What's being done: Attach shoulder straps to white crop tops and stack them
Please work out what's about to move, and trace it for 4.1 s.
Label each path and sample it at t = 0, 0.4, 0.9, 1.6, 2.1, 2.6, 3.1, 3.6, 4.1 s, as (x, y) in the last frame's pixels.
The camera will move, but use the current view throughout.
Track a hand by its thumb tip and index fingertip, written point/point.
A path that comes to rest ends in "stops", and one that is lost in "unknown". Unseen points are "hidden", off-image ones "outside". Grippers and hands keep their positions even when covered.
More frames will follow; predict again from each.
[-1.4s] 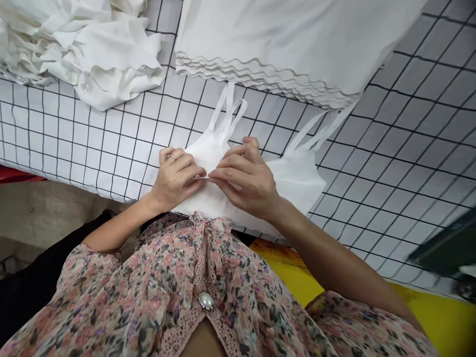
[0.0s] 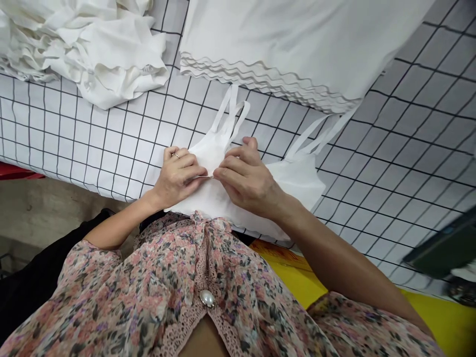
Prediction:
white shoulder strap: (210, 177) (216, 158) (223, 123) (241, 108) stops
white shoulder strap: (335, 129) (335, 129) (335, 129) (335, 129) (357, 77) (415, 87) (395, 83) (448, 116) (447, 153)
left hand: (206, 175)/(205, 176) (206, 171)/(200, 170) (194, 162)/(188, 161) (188, 192)/(195, 159) (306, 136)/(320, 124) (383, 82)/(404, 52) (328, 96)/(310, 106) (352, 127)/(367, 108) (459, 147)/(352, 136)
right hand: (217, 172)/(216, 181) (214, 149)/(227, 148) unknown

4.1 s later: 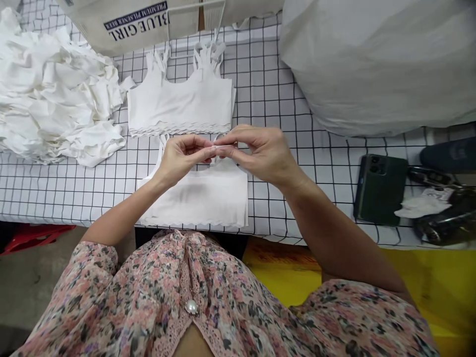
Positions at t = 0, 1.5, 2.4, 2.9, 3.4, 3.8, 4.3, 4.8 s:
white shoulder strap: (216, 149) (210, 188) (211, 191) (210, 190) (218, 157) (215, 158) (219, 149) (219, 149)
left hand: (228, 145)/(215, 150) (206, 188)/(206, 190) (209, 188)/(206, 191) (208, 187)/(205, 191) (203, 182)/(202, 177) (204, 180)/(200, 172) (184, 214)/(182, 187) (169, 204)/(161, 182)
right hand: (213, 150)/(212, 153) (212, 184)/(212, 189) (211, 187)/(211, 191) (212, 182)/(217, 192) unknown

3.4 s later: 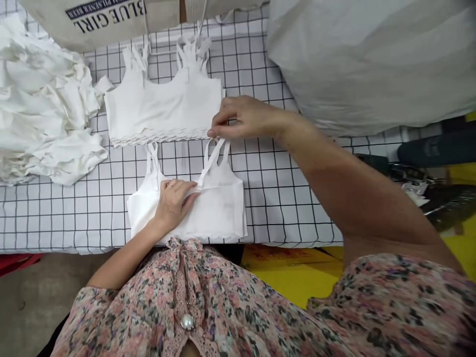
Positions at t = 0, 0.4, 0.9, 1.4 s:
left hand: (198, 193)/(196, 187) (198, 190)/(193, 182) (179, 228)/(175, 200) (162, 218)/(152, 194)

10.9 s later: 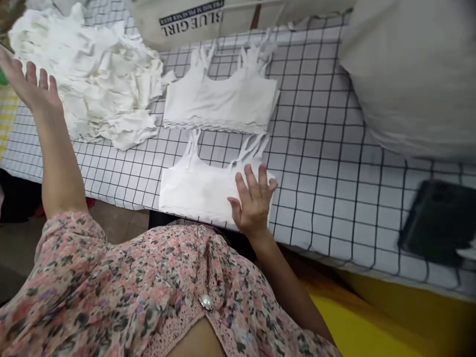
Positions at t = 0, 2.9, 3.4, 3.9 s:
left hand: (6, 60)/(18, 51) outside (6, 142)/outside (92, 154)/(35, 135)

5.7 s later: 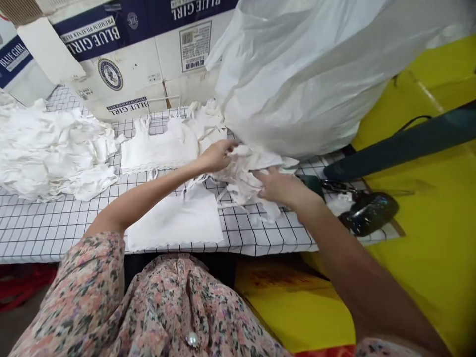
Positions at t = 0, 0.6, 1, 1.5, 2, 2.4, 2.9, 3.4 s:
bundle of white crop tops: (245, 169) (233, 163) (241, 168) (238, 167) (257, 183) (270, 179) (270, 179) (270, 173)
left hand: (225, 155)/(239, 146) (171, 148)/(173, 135) (183, 131)/(186, 125) (206, 88)/(212, 90) (209, 148)/(212, 133) (155, 159)/(145, 143) (150, 156)/(139, 140) (191, 193)/(198, 183)

